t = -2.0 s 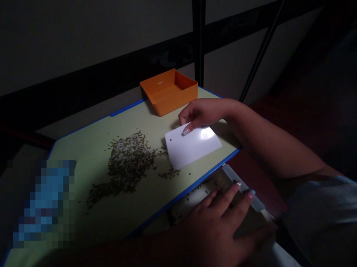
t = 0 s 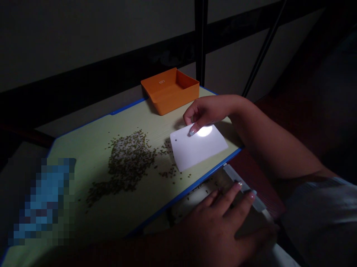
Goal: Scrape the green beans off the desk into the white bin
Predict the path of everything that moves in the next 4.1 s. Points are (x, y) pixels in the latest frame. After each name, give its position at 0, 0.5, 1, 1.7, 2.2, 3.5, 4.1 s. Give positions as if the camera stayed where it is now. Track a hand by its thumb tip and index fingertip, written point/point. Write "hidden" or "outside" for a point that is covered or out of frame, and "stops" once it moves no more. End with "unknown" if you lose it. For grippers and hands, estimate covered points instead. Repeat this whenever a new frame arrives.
white plastic scraper: (198, 146) (201, 153) (201, 156) (197, 151) (198, 159) (199, 148) (198, 148)
left hand: (258, 249)/(279, 227) (259, 251)/(278, 227) (255, 242)/(276, 226) (254, 244)/(278, 229) (258, 248)/(279, 227) (257, 245)/(278, 228) (256, 245)/(278, 228)
right hand: (191, 137)/(194, 131) (194, 144)/(198, 136) (192, 148)/(194, 142) (189, 141)/(193, 136) (190, 150)/(194, 143) (189, 139)/(197, 133) (189, 140)/(198, 133)

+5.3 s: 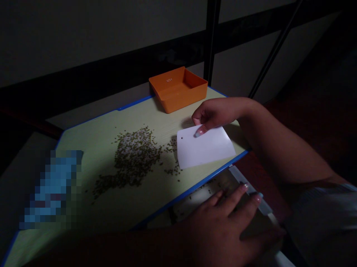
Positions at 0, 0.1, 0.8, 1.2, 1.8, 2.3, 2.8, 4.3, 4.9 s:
white plastic scraper: (205, 146) (205, 148) (201, 156) (197, 161) (197, 165) (201, 145) (196, 151) (189, 152) (195, 154)
small cluster of green beans: (173, 159) (172, 160) (169, 161) (166, 163) (166, 164) (169, 158) (166, 160) (161, 163) (165, 162)
left hand: (261, 250)/(286, 232) (262, 249)/(285, 231) (264, 254)/(285, 230) (265, 258)/(284, 232) (264, 257)/(283, 230) (264, 266)/(280, 234) (262, 261)/(281, 237) (259, 257)/(280, 238) (259, 262)/(279, 238)
right hand: (197, 138)/(205, 132) (197, 138)/(204, 133) (191, 145)/(199, 139) (187, 152)/(196, 144) (187, 156)/(194, 149) (195, 138)/(206, 129) (191, 144)/(203, 134) (184, 145)/(193, 138) (189, 146)/(199, 139)

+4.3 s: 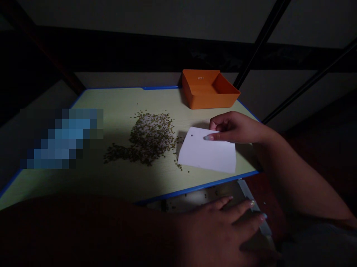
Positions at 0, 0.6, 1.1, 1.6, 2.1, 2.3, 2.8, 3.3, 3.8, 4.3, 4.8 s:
white plastic scraper: (209, 150) (215, 154) (211, 150) (211, 152) (208, 152) (210, 152) (209, 155) (206, 156) (209, 152) (205, 153) (209, 150)
small cluster of green beans: (178, 151) (182, 152) (179, 152) (180, 153) (177, 154) (179, 156) (178, 156) stops
left hand: outside/(277, 259) outside/(276, 259) outside/(277, 259) outside/(275, 259) outside/(274, 260) outside/(276, 260) outside/(275, 259) outside/(276, 261) outside/(275, 260) (247, 266)/(275, 258) (247, 266)/(276, 258)

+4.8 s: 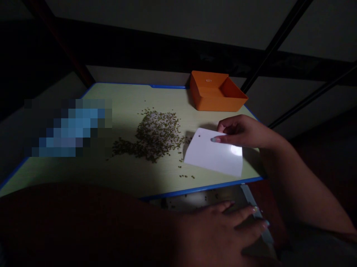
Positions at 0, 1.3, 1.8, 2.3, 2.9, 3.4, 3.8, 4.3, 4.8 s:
white plastic scraper: (215, 152) (210, 149) (205, 149) (193, 146) (197, 163) (197, 166) (197, 166) (207, 129) (244, 129)
small cluster of green beans: (182, 157) (181, 157) (178, 162) (183, 173) (188, 187) (188, 190) (188, 190) (193, 153) (193, 153)
left hand: outside/(277, 266) outside outside/(279, 266) outside outside/(275, 241) outside/(259, 236) outside/(267, 256) (258, 261)/(268, 231) (241, 225)/(250, 215)
right hand: (215, 143)/(223, 141) (211, 138)/(220, 138) (205, 140)/(211, 139) (193, 138)/(197, 135) (196, 155)/(201, 148) (195, 157)/(195, 150) (195, 157)/(196, 151) (214, 120)/(219, 120) (256, 114)/(258, 118)

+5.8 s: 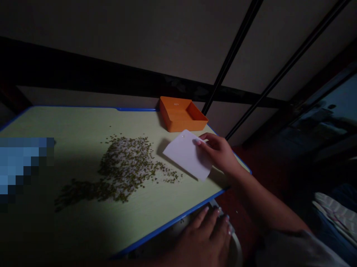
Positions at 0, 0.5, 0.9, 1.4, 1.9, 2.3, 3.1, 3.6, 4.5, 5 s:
white plastic scraper: (189, 154) (211, 172) (208, 177) (213, 176) (214, 178) (207, 179) (204, 176) (203, 174) (194, 165) (214, 143)
right hand: (195, 142)/(196, 145) (215, 158)/(216, 159) (211, 163)/(213, 165) (217, 162)/(218, 164) (218, 162)/(219, 165) (212, 163)/(214, 167) (209, 161)/(211, 165) (208, 158)/(210, 163) (199, 151)/(202, 155) (219, 132)/(221, 136)

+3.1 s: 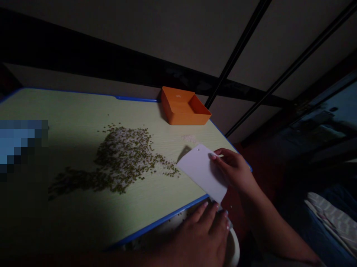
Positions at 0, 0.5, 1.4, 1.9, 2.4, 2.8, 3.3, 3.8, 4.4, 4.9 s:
white plastic scraper: (204, 171) (204, 169) (194, 159) (216, 138) (201, 163) (193, 165) (199, 166) (191, 174) (200, 175) (204, 179)
small cluster of green beans: (169, 168) (169, 168) (169, 168) (169, 168) (169, 168) (167, 169) (165, 171) (162, 177) (164, 184) (163, 184)
left hand: (227, 245)/(230, 225) (228, 244)/(230, 224) (227, 246)/(230, 225) (226, 244)/(230, 225) (228, 247)/(231, 225) (229, 247)/(230, 225) (230, 248)/(232, 224) (230, 250)/(232, 225) (230, 254)/(231, 227) (230, 259)/(230, 229)
right hand: (210, 156)/(212, 160) (209, 153)/(211, 158) (200, 145)/(203, 150) (223, 127)/(224, 131) (205, 148)/(207, 152) (197, 150)/(199, 154) (203, 151)/(205, 154) (195, 159)/(198, 161) (205, 161)/(206, 162) (207, 164)/(209, 165)

